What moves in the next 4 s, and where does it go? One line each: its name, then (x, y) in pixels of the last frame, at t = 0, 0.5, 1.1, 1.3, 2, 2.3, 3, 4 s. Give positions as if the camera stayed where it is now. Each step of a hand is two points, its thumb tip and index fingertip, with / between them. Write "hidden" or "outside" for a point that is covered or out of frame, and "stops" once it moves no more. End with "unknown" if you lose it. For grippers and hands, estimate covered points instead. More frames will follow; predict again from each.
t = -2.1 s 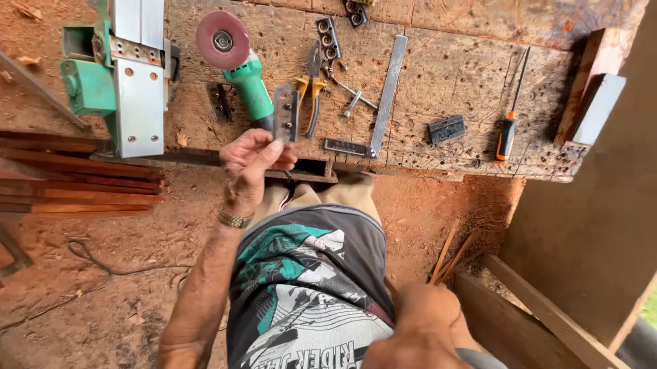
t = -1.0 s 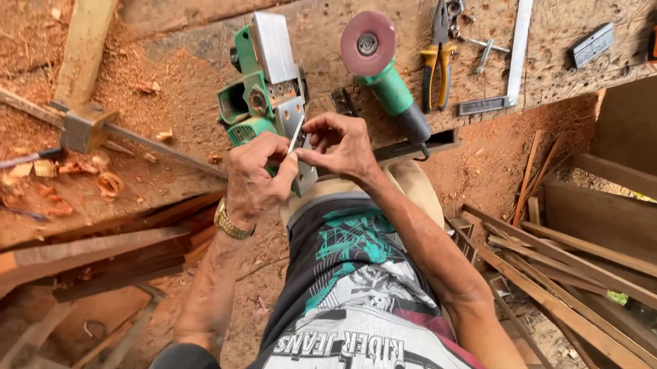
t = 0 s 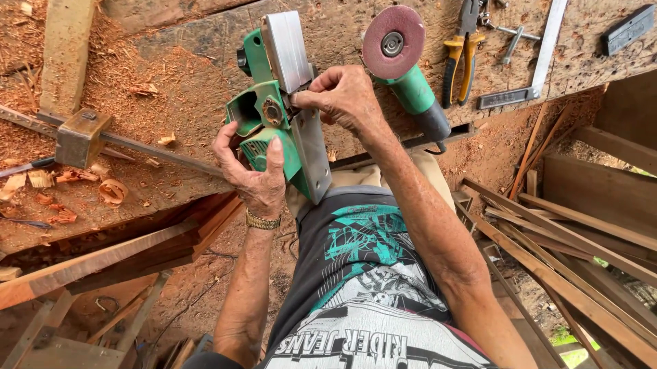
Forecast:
green electric planer: (287, 111) (284, 109) (298, 140) (312, 149) (198, 272) (245, 244) (614, 108) (601, 98)
steel planer blade: (296, 100) (299, 96) (304, 136) (317, 141) (213, 262) (244, 236) (612, 103) (597, 92)
left hand: (278, 140)/(235, 123) (299, 138)/(245, 118) (282, 183)/(269, 143) (291, 189)/(287, 156) (185, 307)/(162, 278) (240, 289)/(228, 254) (568, 143)/(551, 116) (591, 115)/(552, 70)
right hand: (299, 100)/(312, 100) (299, 96)/(300, 93) (305, 137)/(330, 87) (317, 147)/(343, 102) (220, 259)/(211, 235) (247, 240)/(254, 208) (627, 100)/(636, 66) (609, 90)/(619, 64)

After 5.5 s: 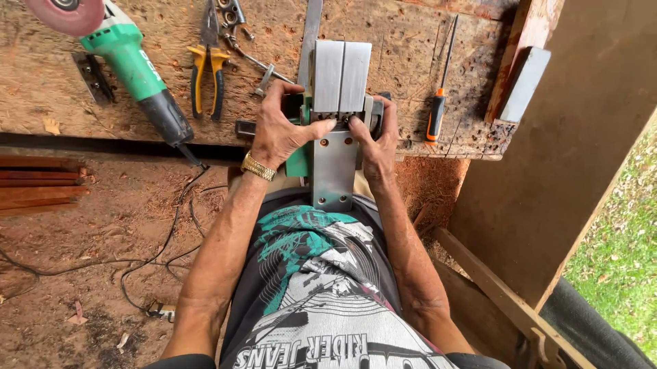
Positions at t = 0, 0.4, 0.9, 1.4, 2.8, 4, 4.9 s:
left hand: (330, 125)/(300, 92) (330, 124)/(298, 92) (309, 112)/(304, 92) (315, 113)/(301, 92) (326, 125)/(304, 91) (324, 128)/(303, 91) (326, 131)/(301, 97)
right hand: (354, 121)/(370, 101) (351, 123)/(367, 102) (355, 119)/(371, 102) (374, 116)/(369, 100) (350, 123)/(372, 99) stops

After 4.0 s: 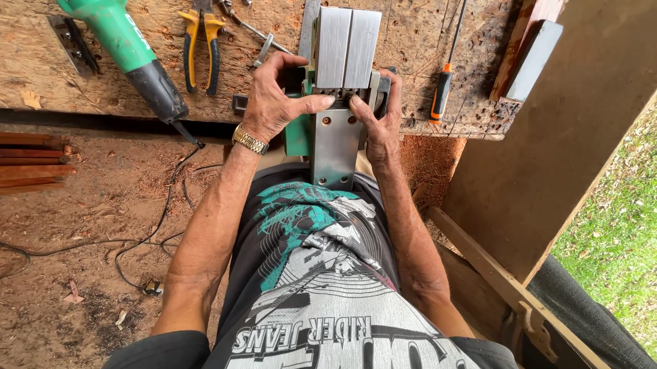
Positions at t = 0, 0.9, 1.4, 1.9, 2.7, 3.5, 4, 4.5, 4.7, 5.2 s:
green electric planer: (339, 100) (336, 101) (323, 114) (324, 113) (320, 109) (346, 104) (346, 108) (349, 102) (349, 99) (346, 87)
steel planer blade: (342, 96) (342, 98) (336, 107) (337, 109) (328, 102) (349, 101) (351, 102) (354, 95) (355, 93) (353, 82)
three-hole blade clamp plate: outside outside outside outside outside outside (430, 29) (481, 42) (472, 61) (444, 65)
left hand: (329, 104)/(306, 64) (331, 107)/(303, 71) (318, 114)/(294, 80) (317, 113)/(292, 78) (310, 107)/(285, 75) (339, 108)/(321, 69) (342, 101)/(330, 69) (346, 99)/(334, 66) (346, 96)/(336, 63) (343, 87)/(333, 56)
right hand: (353, 102)/(375, 75) (353, 102)/(372, 75) outside outside (226, 29)/outside outside (408, 42)/(459, 2) (522, 53)/(493, 17) (515, 78)/(488, 42) (454, 90)/(461, 65)

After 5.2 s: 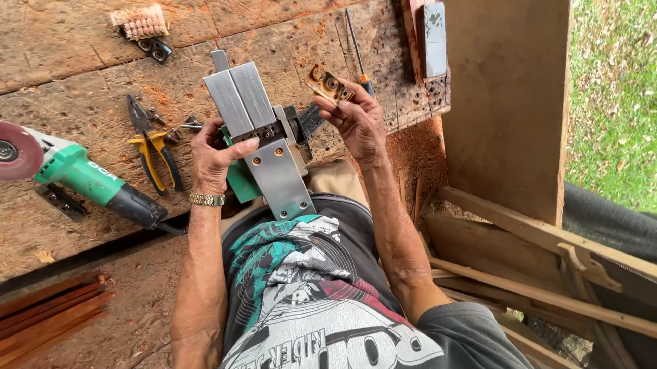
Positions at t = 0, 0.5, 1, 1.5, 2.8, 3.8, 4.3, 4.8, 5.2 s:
green electric planer: (259, 141) (260, 138) (261, 141) (262, 139) (260, 140) (270, 141) (275, 142) (272, 142) (267, 141)
three-hole blade clamp plate: (331, 85) (327, 104) (333, 106) (337, 102) (324, 116) (285, 173) (285, 149) (274, 144) (271, 139)
left hand: (253, 144)/(238, 124) (254, 141)/(239, 122) (253, 142)/(240, 122) (255, 142)/(240, 124) (253, 141)/(240, 122) (263, 144)/(249, 123) (241, 143)/(249, 122) (251, 154)/(248, 121) (266, 144)/(249, 123)
right hand: (344, 102)/(340, 80) (334, 113)/(331, 104) (330, 119)/(338, 86) (337, 113)/(340, 87) (330, 131)/(331, 105) (279, 195)/(294, 145) (272, 163)/(306, 129) (260, 158)/(293, 128) (260, 157)/(285, 125)

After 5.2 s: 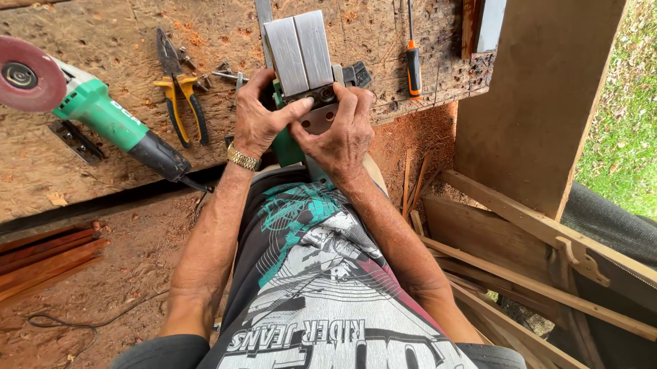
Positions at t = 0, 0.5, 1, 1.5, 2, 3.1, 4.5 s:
three-hole blade clamp plate: (316, 98) (310, 96) (315, 94) (320, 93) (324, 92) (310, 86) (314, 90)
left hand: (308, 103)/(289, 77) (301, 99)/(285, 76) (290, 102)/(269, 72) (302, 103)/(280, 84) (292, 95)/(275, 72) (302, 90)/(284, 66) (305, 95)/(283, 64)
right hand: (299, 117)/(336, 84) (335, 113)/(358, 87) (210, 54)/(212, 56) (220, 68)/(225, 66) (212, 49)/(212, 39) (327, 92)/(329, 82) (306, 103)/(329, 67)

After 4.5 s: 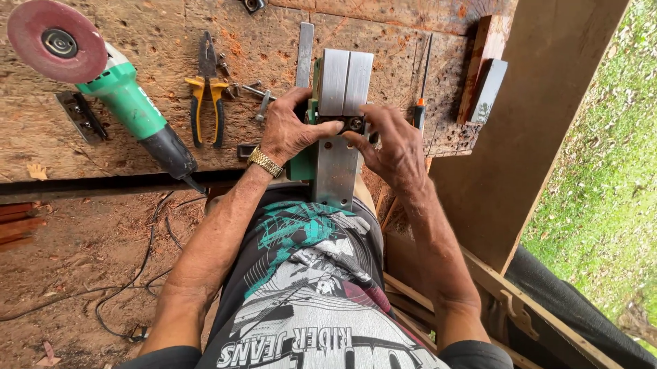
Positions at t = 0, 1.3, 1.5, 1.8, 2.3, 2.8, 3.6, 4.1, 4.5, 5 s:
left hand: (338, 129)/(320, 96) (339, 128)/(319, 93) (338, 129)/(321, 94) (339, 127)/(322, 94) (341, 127)/(324, 97) (342, 128)/(325, 101) (342, 128)/(325, 97) (342, 128)/(328, 96) (339, 129)/(325, 97) (324, 130)/(312, 91)
right hand: (344, 138)/(371, 112) (340, 128)/(371, 131) (353, 118)/(369, 126) (354, 116)/(368, 125) (356, 134)/(365, 125) (356, 126)/(368, 125) (359, 133)/(367, 127) (357, 132)/(365, 124) (348, 126)/(366, 117) (351, 115)/(361, 117)

